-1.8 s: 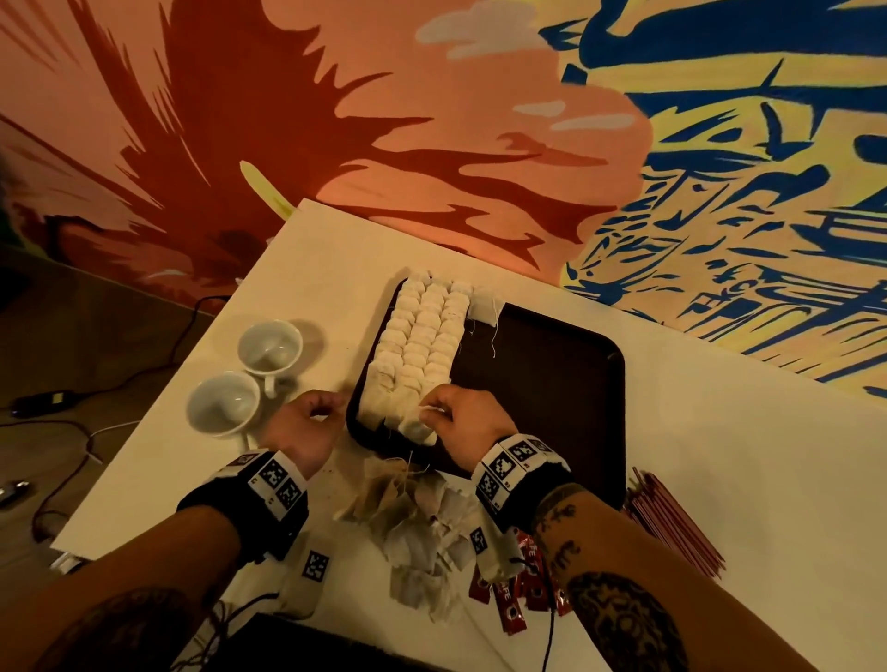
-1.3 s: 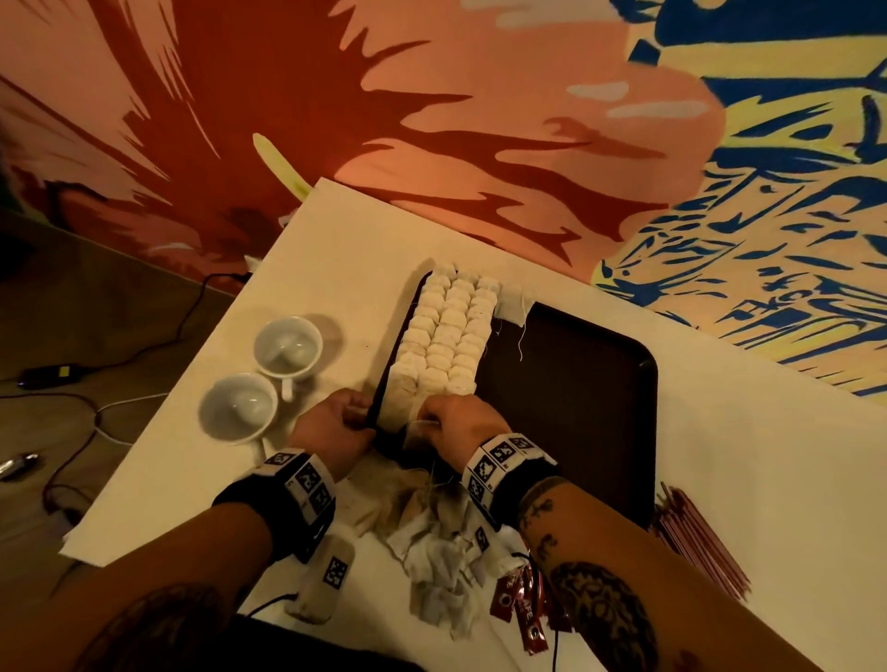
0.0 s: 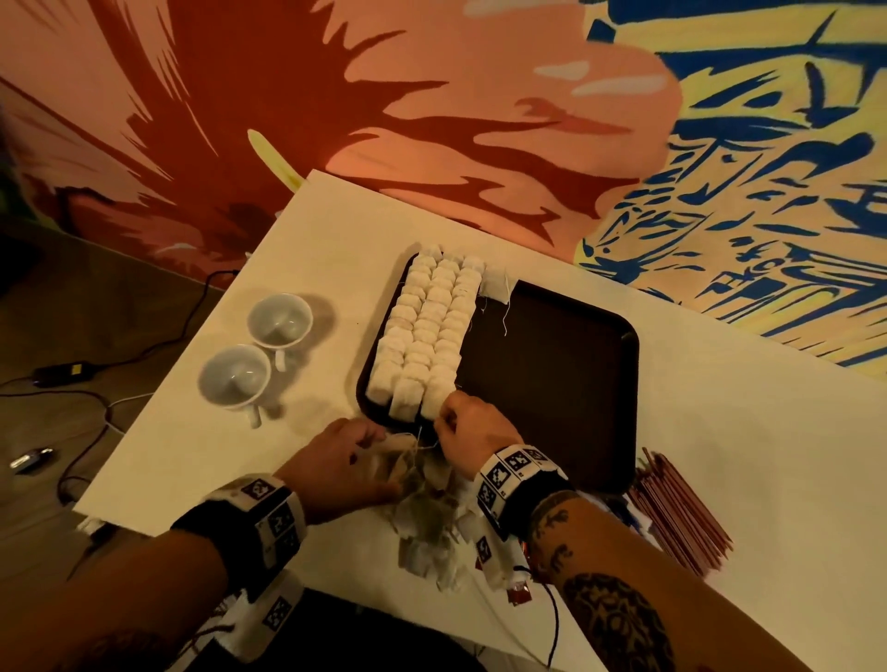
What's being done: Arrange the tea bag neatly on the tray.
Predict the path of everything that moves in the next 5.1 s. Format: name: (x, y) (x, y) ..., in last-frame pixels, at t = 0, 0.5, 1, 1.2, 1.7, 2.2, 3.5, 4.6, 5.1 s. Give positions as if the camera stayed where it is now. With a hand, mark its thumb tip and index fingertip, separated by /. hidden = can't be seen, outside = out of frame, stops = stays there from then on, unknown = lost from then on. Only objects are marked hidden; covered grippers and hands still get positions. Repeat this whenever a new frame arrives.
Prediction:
white tea bag: hidden hidden hidden hidden (396, 454) (364, 441) (450, 380) (433, 405) (432, 403)
white tea bag: hidden (361, 465) (314, 436) (309, 429) (337, 429) (301, 412) (355, 367) (364, 440) (362, 379)
left hand: (405, 483)/(387, 437) (379, 474)/(366, 465) (332, 414)/(342, 412) (321, 406)/(319, 397) (358, 429)/(345, 418) (338, 414)/(318, 418) (379, 371)/(393, 363) (368, 443)/(367, 448) (372, 386)/(374, 393)
right hand: (437, 418)/(442, 416) (449, 452)/(441, 434) (445, 441)/(431, 426) (438, 438)/(424, 422) (417, 456)/(408, 437) (381, 461)/(372, 411) (451, 370)/(447, 362) (435, 406)/(429, 410) (442, 402)/(438, 388)

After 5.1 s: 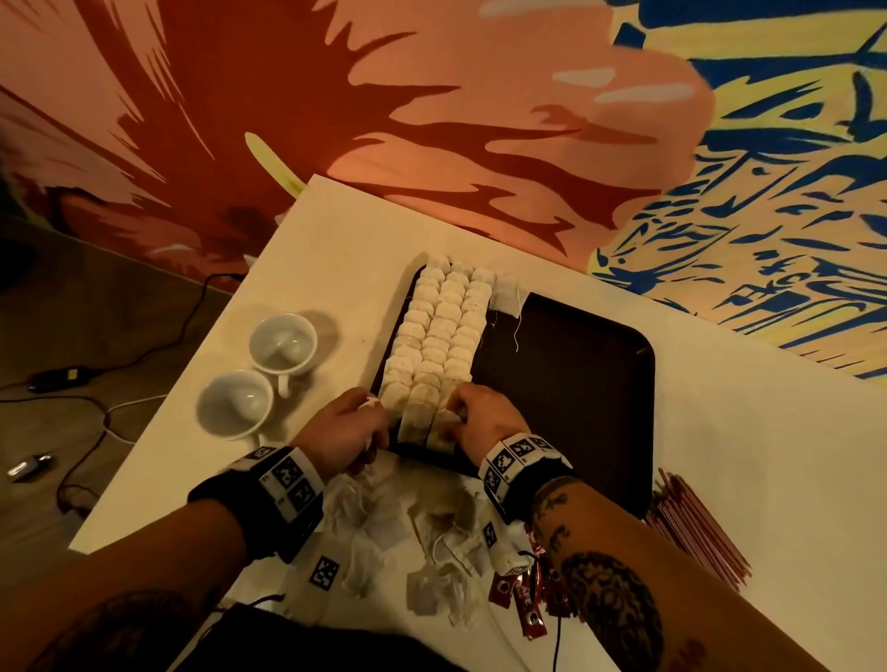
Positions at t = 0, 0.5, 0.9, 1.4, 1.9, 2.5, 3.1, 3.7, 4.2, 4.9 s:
white tea bag: (370, 407) (393, 399) (434, 404) (451, 401) (389, 417) (386, 409) hidden hidden hidden hidden
white tea bag: hidden hidden hidden hidden hidden hidden (357, 407) (446, 438) (468, 435) (459, 413)
left hand: (381, 415)/(383, 422) (428, 415)/(421, 395) (435, 415)/(436, 419) (360, 424)/(370, 410) (339, 425)/(354, 403) (343, 410)/(359, 388) (353, 366)/(378, 374) (442, 418)/(451, 426) (453, 430)/(455, 423) (444, 409)/(450, 397)
right hand: (453, 426)/(448, 411) (404, 388)/(408, 376) (432, 387)/(445, 394) (455, 389)/(457, 386) (389, 410)/(391, 402) (387, 408)/(392, 399) (385, 371)/(387, 363) (450, 412)/(453, 416) (486, 406)/(486, 403) (451, 410)/(461, 395)

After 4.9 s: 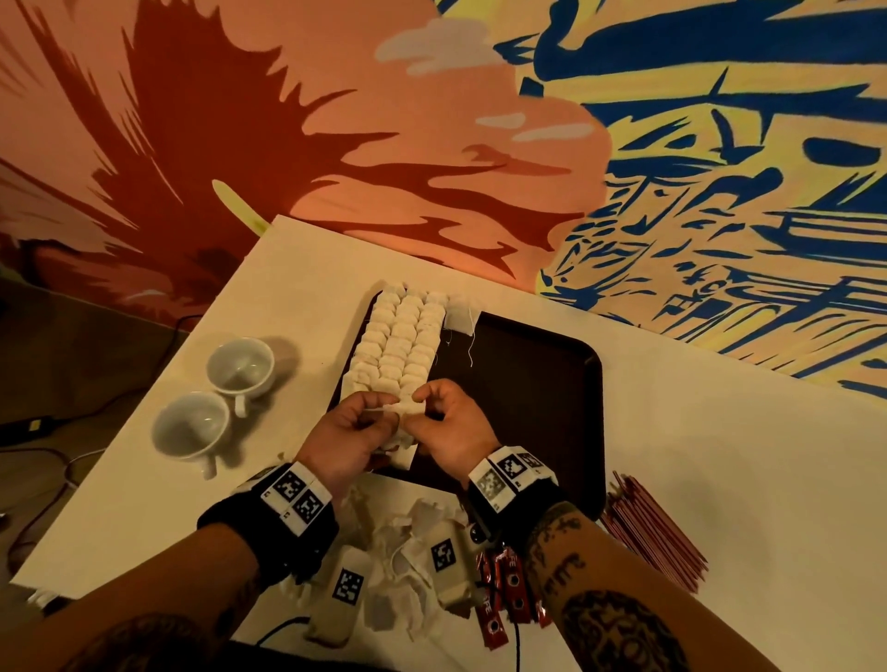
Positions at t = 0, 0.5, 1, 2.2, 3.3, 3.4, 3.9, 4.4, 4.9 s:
white tea bag: (403, 416) (419, 389) (441, 364) (458, 322) stops
white tea bag: hidden hidden hidden hidden (291, 480) (288, 494) (321, 488) (331, 500) (317, 492)
left hand: (393, 417)/(399, 405) (406, 392)/(404, 380) (377, 375)/(380, 365) (335, 385)/(339, 377) (296, 483)/(294, 462) (300, 511)/(287, 476) (319, 499)/(303, 494) (330, 548)/(322, 470) (318, 517)/(305, 511)
right hand: (397, 416)/(407, 401) (418, 382)/(435, 379) (441, 359)/(444, 361) (462, 313)/(473, 309) (436, 479)/(441, 475) (438, 482)/(443, 480) (446, 491)/(447, 477) (447, 490)/(446, 478) (438, 473)/(434, 459)

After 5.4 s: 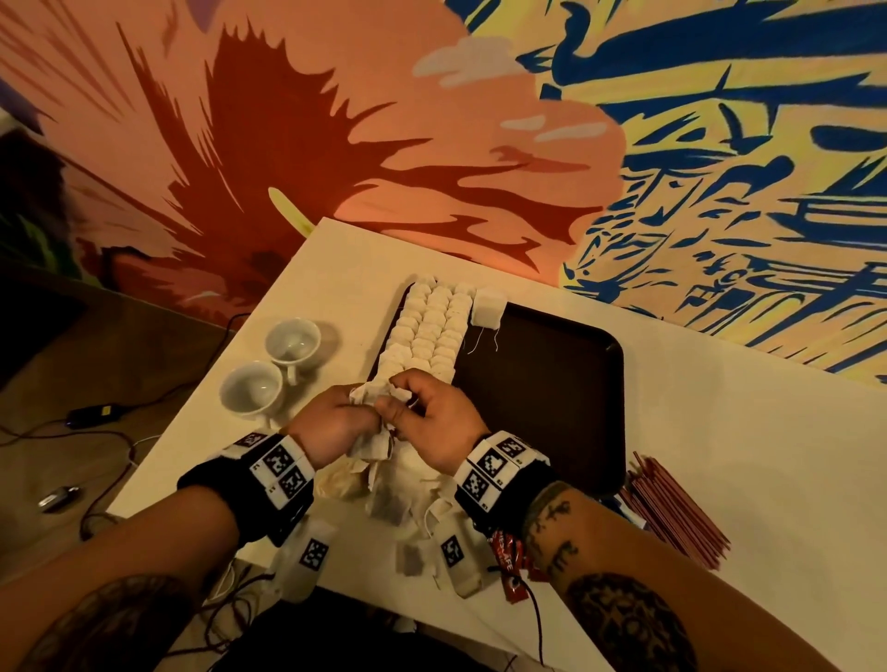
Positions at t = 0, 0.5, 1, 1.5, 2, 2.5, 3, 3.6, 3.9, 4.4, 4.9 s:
white tea bag: (381, 402) (403, 407) (421, 396) (449, 384) (479, 381) (424, 375) (467, 367) (486, 342) (484, 331) (487, 331) (482, 321)
white tea bag: hidden (367, 406) (371, 405) (338, 400) (307, 394) (376, 372) (386, 346) (386, 336) (379, 334) (380, 334) (376, 325)
left hand: (378, 426)/(400, 416) (405, 392)/(401, 405) (402, 397)/(399, 415) (365, 387)/(363, 407) (347, 386)/(334, 404) (416, 368)/(410, 376) (418, 343)/(418, 346) (414, 330)/(417, 340) (407, 327)/(410, 338) (408, 326)/(410, 335) (395, 301)/(411, 326)
right hand: (376, 397)/(381, 385) (384, 420)/(392, 410) (422, 395)/(423, 387) (453, 380)/(445, 370) (486, 363)/(480, 364) (431, 372)/(443, 369) (468, 342)/(467, 343) (486, 316)/(492, 319) (483, 306)/(487, 310) (491, 313)/(509, 312) (485, 296)/(496, 300)

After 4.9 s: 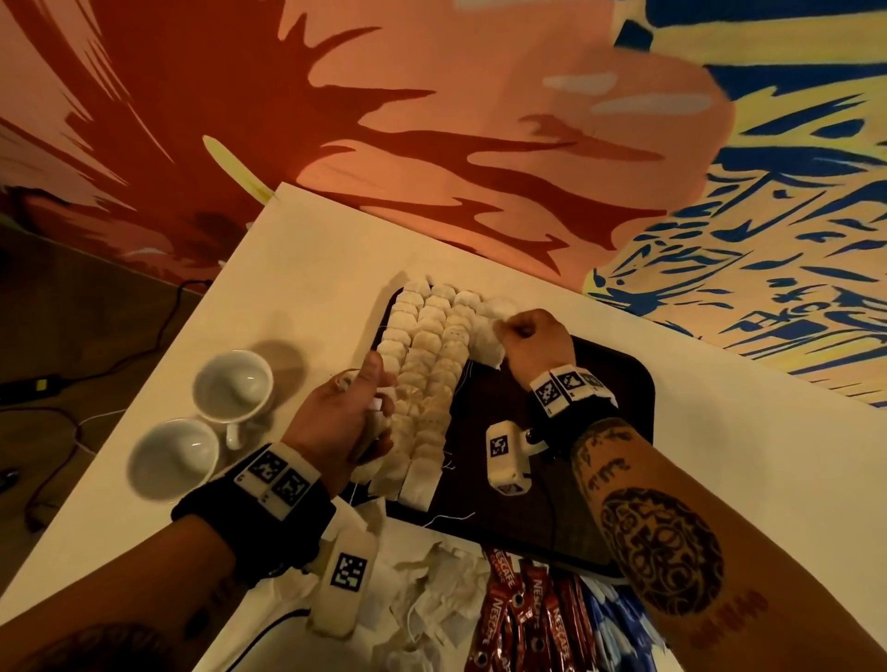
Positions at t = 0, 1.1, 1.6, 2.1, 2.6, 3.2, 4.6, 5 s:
white tea bag: (348, 381) (444, 443) (449, 475) (476, 440) (487, 377) (482, 357) (488, 371) (488, 371)
white tea bag: hidden (391, 474) (401, 479) (390, 448) (357, 421) (348, 404) (452, 490) (456, 525)
left hand: (374, 350)/(397, 378) (436, 457)/(439, 443) (449, 472)/(439, 459) (431, 446)/(425, 448) (386, 416)/(389, 423) (378, 401)/(383, 405) (446, 476)/(437, 441) (426, 504)/(425, 474)
right hand: (495, 321)/(509, 326) (442, 465)/(459, 429) (456, 456)/(452, 457) (473, 424)/(472, 425) (484, 361)/(490, 361) (475, 337)/(487, 338) (466, 454)/(469, 459) (456, 488)/(451, 490)

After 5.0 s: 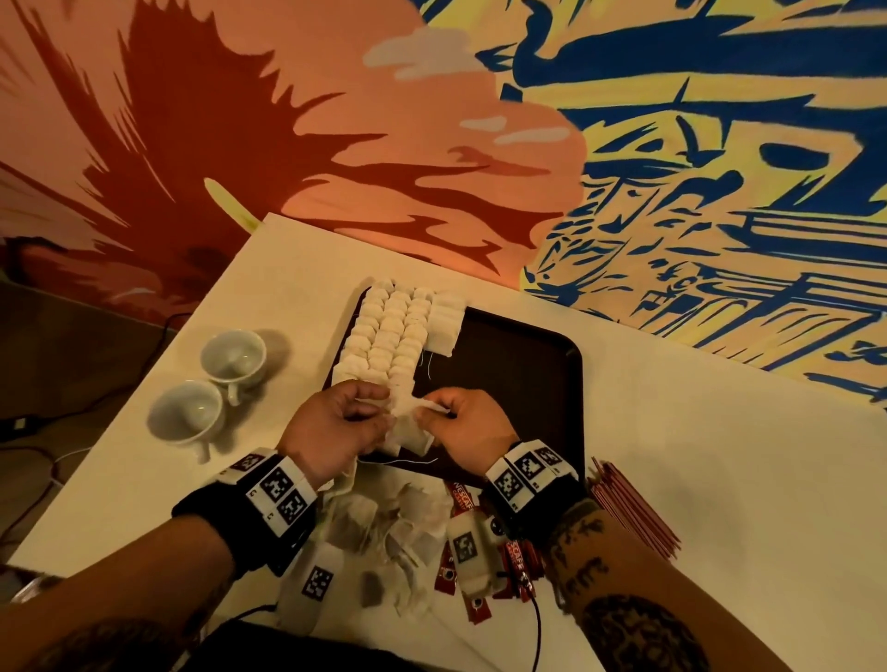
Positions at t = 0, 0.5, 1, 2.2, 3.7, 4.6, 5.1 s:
white tea bag: (413, 423) (447, 393) (438, 353) stops
white tea bag: hidden hidden hidden (343, 461) (391, 388) (410, 405) (405, 390)
left hand: (391, 417)/(390, 396) (318, 416)/(315, 402) (316, 419)/(319, 403) (362, 485)/(331, 450) (376, 356)/(401, 361) (410, 407)/(390, 398) (391, 386)/(383, 374)
right hand: (415, 409)/(411, 411) (445, 385)/(449, 385) (442, 344)/(443, 344) (411, 465)/(415, 449) (397, 371)/(426, 380) (423, 392)/(417, 382) (414, 376)/(412, 375)

